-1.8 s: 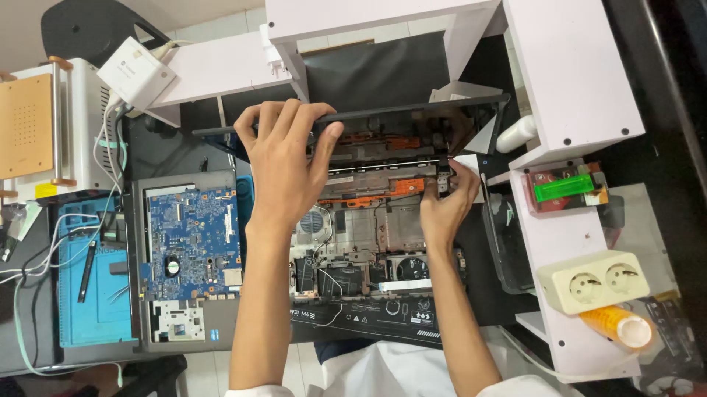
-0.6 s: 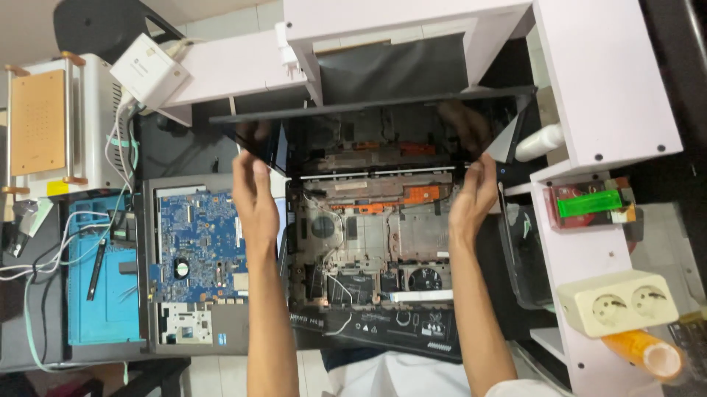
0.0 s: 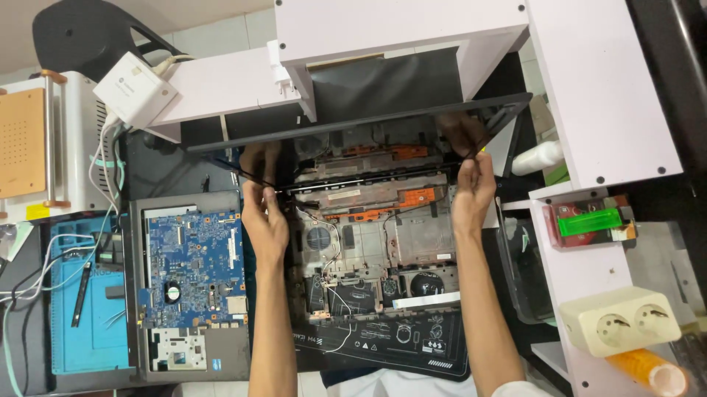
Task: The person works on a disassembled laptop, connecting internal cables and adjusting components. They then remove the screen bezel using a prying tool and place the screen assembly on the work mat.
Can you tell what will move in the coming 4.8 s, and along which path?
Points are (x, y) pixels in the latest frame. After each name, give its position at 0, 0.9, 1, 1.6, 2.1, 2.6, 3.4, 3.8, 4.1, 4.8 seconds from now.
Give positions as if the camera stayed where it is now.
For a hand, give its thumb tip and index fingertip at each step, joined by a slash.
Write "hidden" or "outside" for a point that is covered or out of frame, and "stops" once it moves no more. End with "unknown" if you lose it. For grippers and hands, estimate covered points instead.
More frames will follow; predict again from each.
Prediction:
thin black antenna cable: (386, 229) (386, 229) (386, 229) (384, 230) (386, 233) (451, 258) (464, 243) (468, 250) (419, 240) (451, 250)
left hand: (267, 187)/(266, 186) (390, 294)/(392, 280) (391, 297)/(394, 286) (383, 284)/(385, 280) (383, 275)/(381, 274) (450, 319)/(449, 319) (545, 337)/(550, 329) (509, 339)/(514, 337) (395, 295)/(388, 294) (423, 300)/(415, 301)
right hand: (467, 159)/(466, 161) (463, 179)/(490, 153) (464, 191)/(480, 169) (418, 225)/(412, 218) (408, 232)/(405, 221) (404, 227)/(407, 226) (410, 224)/(408, 220) (412, 222)/(413, 218) (434, 212)/(449, 221) (455, 200)/(459, 210)

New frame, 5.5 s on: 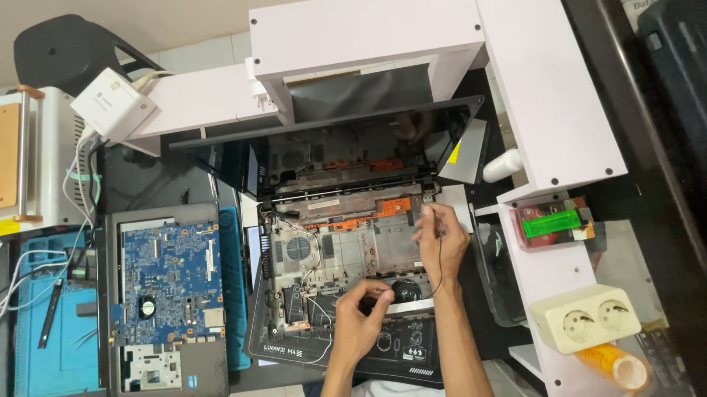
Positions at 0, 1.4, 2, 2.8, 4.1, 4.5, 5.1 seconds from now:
thin black antenna cable: (440, 256) (389, 249) (378, 258) (369, 260) (365, 262) (366, 270) (366, 270)
left hand: (390, 293)/(387, 291) (367, 318)/(361, 314) (316, 292)/(314, 293) (320, 288)/(318, 290) (305, 283)/(302, 275) stops
right hand: (425, 209)/(423, 208) (416, 208)/(420, 189) (419, 216)/(427, 193) (414, 215)/(421, 200) (413, 212)/(424, 199) (449, 166)/(455, 156) (450, 152)/(444, 178)

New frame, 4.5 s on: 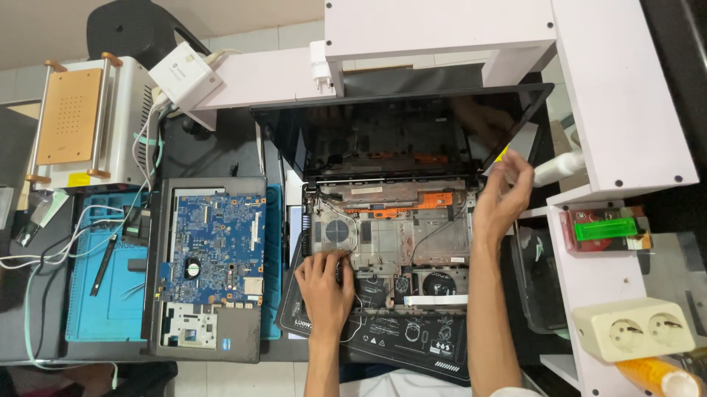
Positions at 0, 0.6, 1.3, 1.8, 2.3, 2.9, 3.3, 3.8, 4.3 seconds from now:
black laptop screen assembly: (398, 135) (397, 127) (395, 108) stops
left hand: (345, 261)/(343, 254) (347, 260)/(344, 250) (347, 259)/(344, 250) (347, 259)/(344, 251) (345, 259)/(343, 250) (346, 262)/(340, 248) (338, 261)/(329, 244) (334, 280)/(322, 266) (340, 283)/(328, 263)
right hand: (502, 164)/(509, 155) (502, 152)/(491, 178) (492, 149)/(484, 164) (473, 186)/(483, 173) (471, 194)/(478, 179) (480, 189)/(483, 190) (478, 190)/(479, 191) (477, 188)/(479, 190) (457, 192)/(458, 190)

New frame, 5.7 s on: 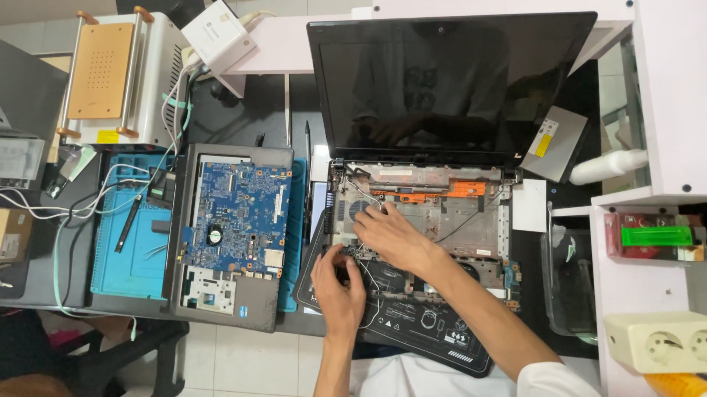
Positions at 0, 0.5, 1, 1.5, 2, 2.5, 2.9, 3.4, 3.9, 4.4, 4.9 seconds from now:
thin white antenna cable: (362, 262) (363, 261) (365, 260) (365, 260) (365, 260) (371, 263) (368, 265) (361, 245) (390, 237) (401, 234) (395, 235)
right hand: (383, 249)/(365, 230) (383, 255)/(363, 234) (383, 254)/(361, 235) (383, 250)/(360, 246) (378, 252)/(353, 243) (374, 249)/(356, 245) (369, 251)/(351, 246) (392, 236)/(369, 232) (405, 239)/(405, 233) (418, 222)/(415, 218) (398, 211)/(400, 212)

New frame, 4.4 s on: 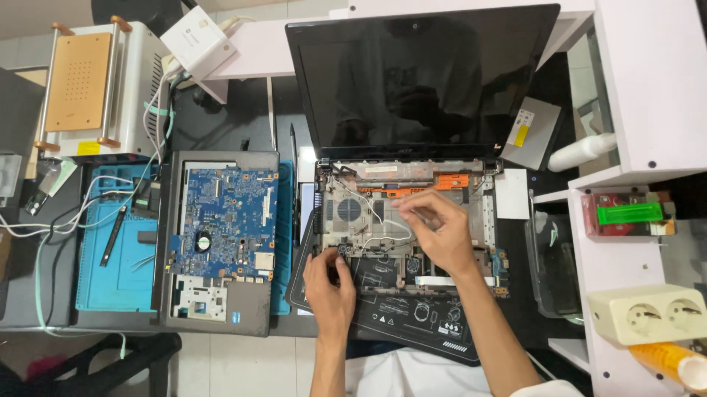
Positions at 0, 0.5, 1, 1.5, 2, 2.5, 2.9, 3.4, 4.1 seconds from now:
thin white antenna cable: (387, 225) (382, 228) (368, 218) (405, 210) (412, 221) (330, 290) (292, 194) (406, 227) (406, 227)
left hand: (339, 259)/(335, 251) (340, 258)/(337, 250) (341, 259)/(338, 250) (342, 259)/(339, 251) (343, 261)/(339, 253) (345, 229)/(342, 215) (316, 171)/(296, 146) (308, 200)/(318, 194) (302, 216)/(294, 218)
right hand: (404, 213)/(401, 209) (384, 205)/(386, 207) (374, 227)/(366, 206) (373, 204)/(371, 198) (387, 206)/(383, 199) (353, 317)/(349, 306) (432, 240)/(428, 228) (474, 204)/(480, 188) (425, 209)/(426, 197)

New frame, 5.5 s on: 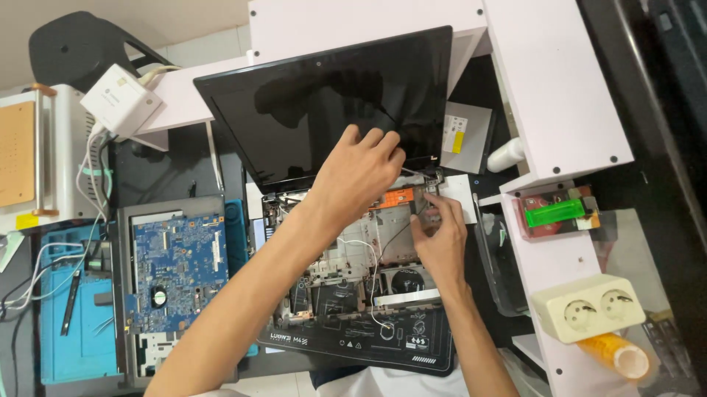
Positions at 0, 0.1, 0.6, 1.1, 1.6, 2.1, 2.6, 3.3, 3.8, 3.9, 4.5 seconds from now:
thin black prying tool: (409, 171) (422, 165) (430, 164) hidden hidden hidden hidden hidden hidden hidden hidden
left hand: (374, 174)/(385, 160) (387, 163)/(397, 156) (412, 151)/(412, 150) (421, 158)/(424, 156) (443, 162)/(433, 164) (438, 159)/(434, 159) (444, 160)/(434, 163) (446, 165)/(439, 166) (448, 150)/(439, 157) (453, 155)/(447, 163) (468, 156)/(467, 151)

